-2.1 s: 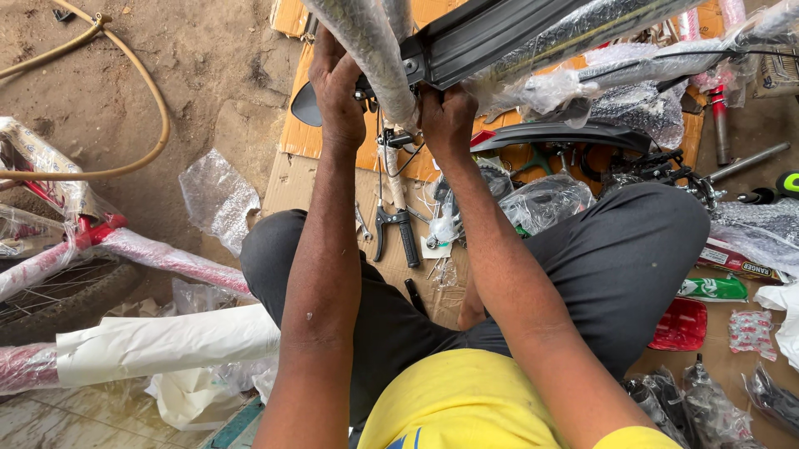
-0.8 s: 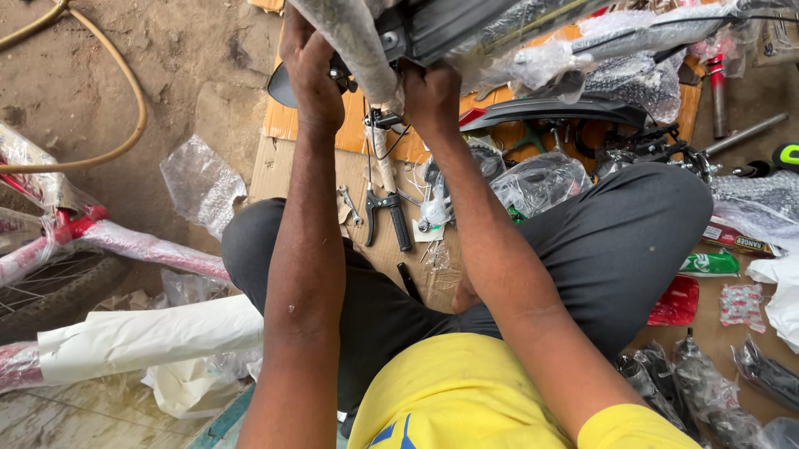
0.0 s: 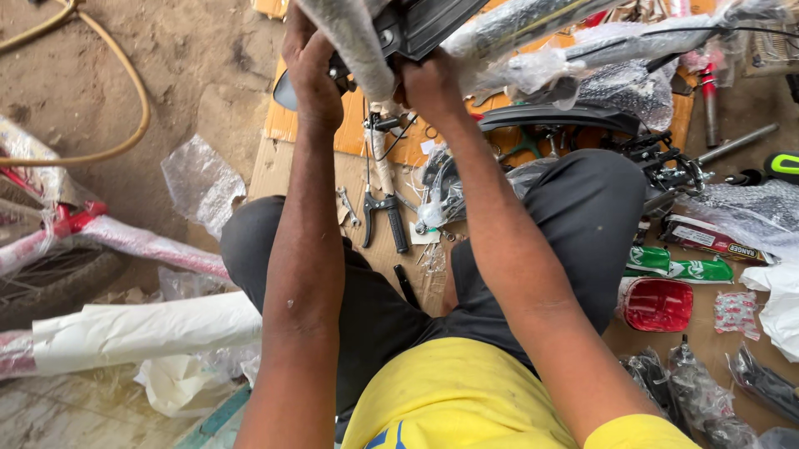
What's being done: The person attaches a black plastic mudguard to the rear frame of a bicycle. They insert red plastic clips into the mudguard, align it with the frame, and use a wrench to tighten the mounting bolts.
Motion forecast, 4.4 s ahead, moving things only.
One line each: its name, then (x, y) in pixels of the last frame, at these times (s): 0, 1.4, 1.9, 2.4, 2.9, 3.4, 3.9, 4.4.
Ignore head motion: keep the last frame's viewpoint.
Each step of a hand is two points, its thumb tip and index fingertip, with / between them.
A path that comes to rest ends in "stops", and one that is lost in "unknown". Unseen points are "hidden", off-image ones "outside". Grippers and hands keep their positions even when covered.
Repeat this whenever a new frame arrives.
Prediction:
plastic-wrapped bicycle frame: (524, 27) (509, 68) (500, 67) (489, 64) (485, 84) stops
black mudguard with red clips: (431, 20) (439, 58) (440, 52) (429, 57) outside stops
bagged chainring crank: (443, 181) (460, 189) (456, 190) (456, 192) (450, 184) (446, 202) (477, 191) (477, 191)
clear bag of dark parts: (531, 177) (531, 177) (531, 177) (531, 177) (531, 177) (531, 177) (531, 177) (663, 226)
left hand: (331, 38)/outside (331, 42)/(338, 47) (334, 47)/(338, 28) (335, 39)/(334, 51) (308, 61)/(300, 59) (366, 164)/(361, 149) (625, 188)/(660, 118) (600, 231)/(614, 212)
right hand: (406, 61)/(397, 67) (454, 189)/(432, 171) (461, 233)/(456, 227) (473, 187)/(483, 167) (422, 218)/(417, 214) (408, 180)/(410, 167) (662, 183)/(697, 124) (646, 243)/(653, 207)

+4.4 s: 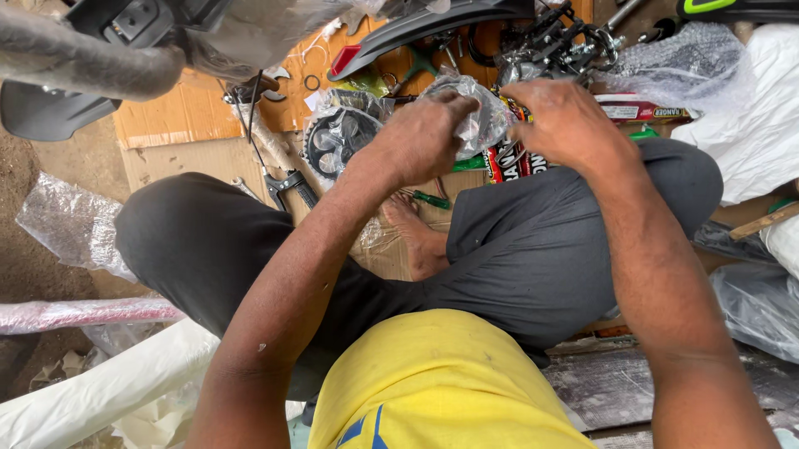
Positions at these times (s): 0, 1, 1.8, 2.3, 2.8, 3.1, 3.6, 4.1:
plastic-wrapped bicycle frame: (262, 27) outside outside outside outside stops
black mudguard with red tip: (431, 21) (431, 21) (431, 21) (431, 21) outside (474, 45) (508, 13) (511, 28)
bagged chainring crank: (340, 137) (340, 137) (340, 137) (340, 137) (340, 137) (340, 137) (348, 146) (331, 120)
clear bag of dark parts: (472, 115) (444, 73) stops
left hand: (457, 137)/(466, 112) (422, 6)/outside (386, 33)/(387, 31) outside outside (430, 78)/(423, 27) (350, 126)/(326, 87) (321, 101)/(308, 95)
right hand: (509, 132)/(506, 92) outside outside outside (459, 40)/outside (460, 71)/(449, 61) (542, 42)/(548, 26) (399, 119)/(398, 112)

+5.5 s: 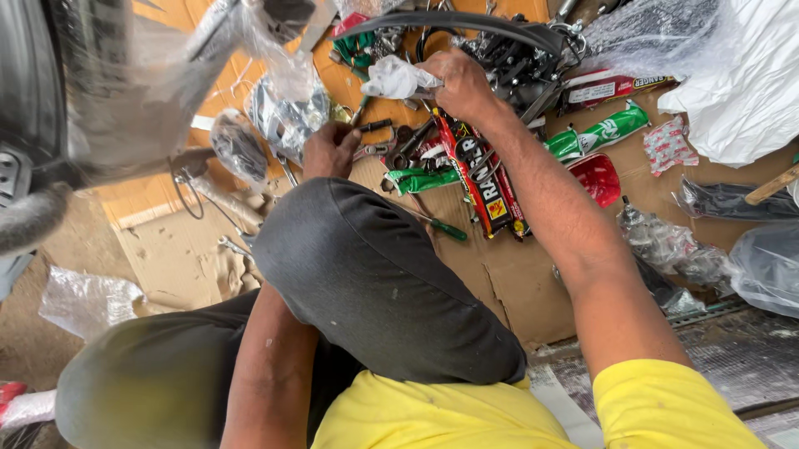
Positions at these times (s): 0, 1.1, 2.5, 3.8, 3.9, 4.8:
plastic-wrapped bicycle frame: (131, 81) (131, 81) (131, 81) outside (8, 86) outside
clear bag of dark parts: (399, 79) (404, 153) stops
left hand: (357, 130)/(351, 127) (281, 21)/outside (243, 133)/(230, 101) outside outside (231, 107)/(201, 89)
right hand: (441, 83)/(414, 68) outside outside unknown

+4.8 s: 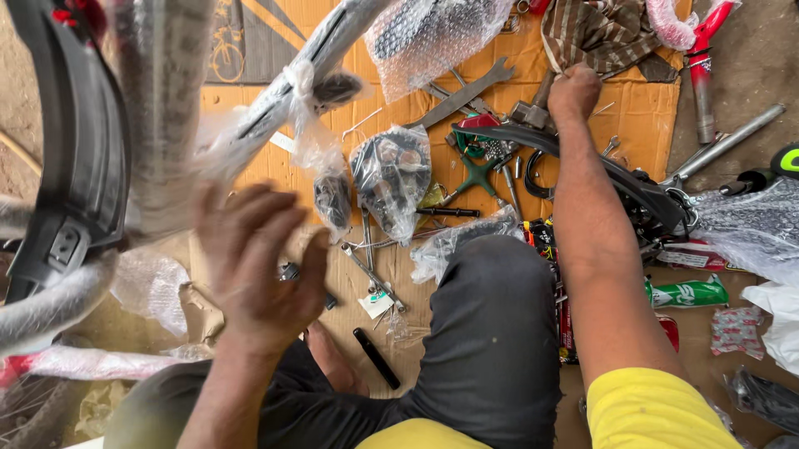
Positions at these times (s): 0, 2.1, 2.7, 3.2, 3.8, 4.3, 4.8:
plastic-wrapped bicycle frame: (160, 100) (209, 253) (335, 170) (366, 55) (379, 76) (355, 84) (346, 84)
black mudguard with red clips: (81, 150) (81, 150) (81, 150) (270, 81) (310, 82) (301, 87) (300, 86)
metal pliers: (562, 69) hidden (495, 13) (399, 268) (266, 218) (270, 211) (264, 222)
left hand: (324, 229)/(306, 214) outside outside/(4, 306) (136, 227)/(106, 199) (183, 163)/(167, 146) (180, 158)/(168, 136) (183, 161)/(178, 150)

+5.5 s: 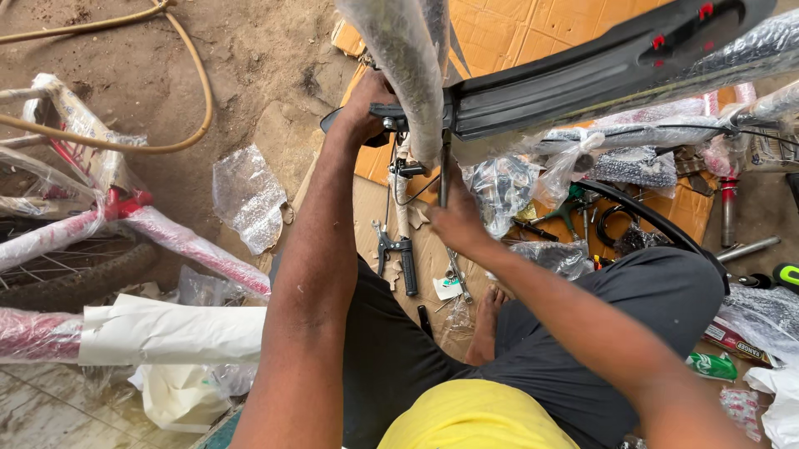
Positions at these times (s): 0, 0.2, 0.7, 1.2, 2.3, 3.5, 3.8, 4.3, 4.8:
plastic-wrapped bicycle frame: (624, 102) (621, 99) (635, 89) (651, 92) (644, 89) (637, 100) (634, 106) (611, 107) (618, 116)
metal pliers: (444, 172) (452, 165) (460, 167) (458, 174) (450, 218) (454, 169) (451, 170) (451, 167) (457, 178)
left hand: (419, 94)/(413, 87) (417, 94)/(411, 81) (418, 90)/(408, 70) (416, 105)/(411, 88) (415, 88)/(409, 77) (426, 97)/(417, 91) (428, 103)/(415, 78) (423, 98)/(412, 85) (425, 97)/(413, 78)
right hand: (429, 198)/(447, 140) (434, 198)/(447, 157) (440, 192)/(447, 169) (436, 202)/(443, 172) (449, 237)/(430, 231) (432, 197)/(455, 144) (429, 194)/(452, 134) (431, 197)/(453, 135) (438, 203)/(453, 147)

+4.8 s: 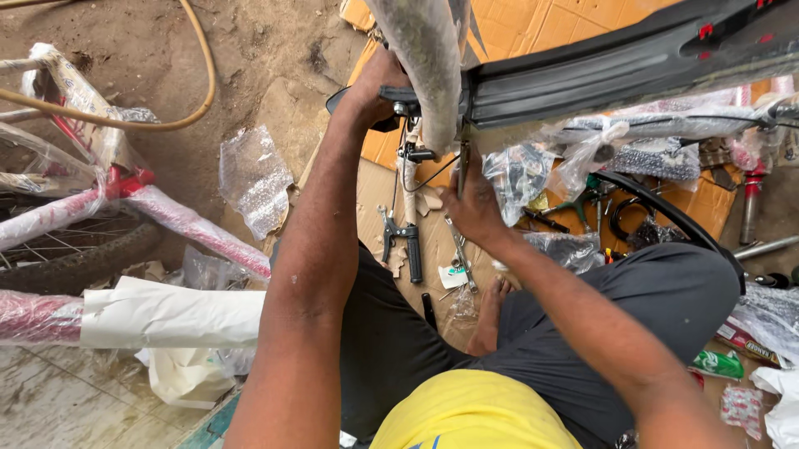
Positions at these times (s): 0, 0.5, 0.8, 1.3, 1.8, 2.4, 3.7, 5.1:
plastic-wrapped bicycle frame: (637, 102) (642, 92) (643, 94) (651, 92) (658, 84) (654, 85) (649, 84) (654, 89)
metal pliers: (463, 165) (457, 159) (460, 154) (469, 158) (484, 164) (465, 149) stops
left hand: (432, 78)/(420, 57) (433, 77)/(429, 69) (434, 77)/(430, 67) (432, 83)/(426, 75) (439, 85)/(430, 69) (438, 81)/(434, 58) (433, 82)/(433, 68) (433, 84)/(433, 68)
right hand: (442, 191)/(460, 133) (448, 185)/(464, 130) (440, 179)/(461, 132) (451, 182)/(454, 153) (458, 193)/(462, 157) (456, 178)/(466, 128) (446, 162)/(455, 130) (445, 156)/(457, 129)

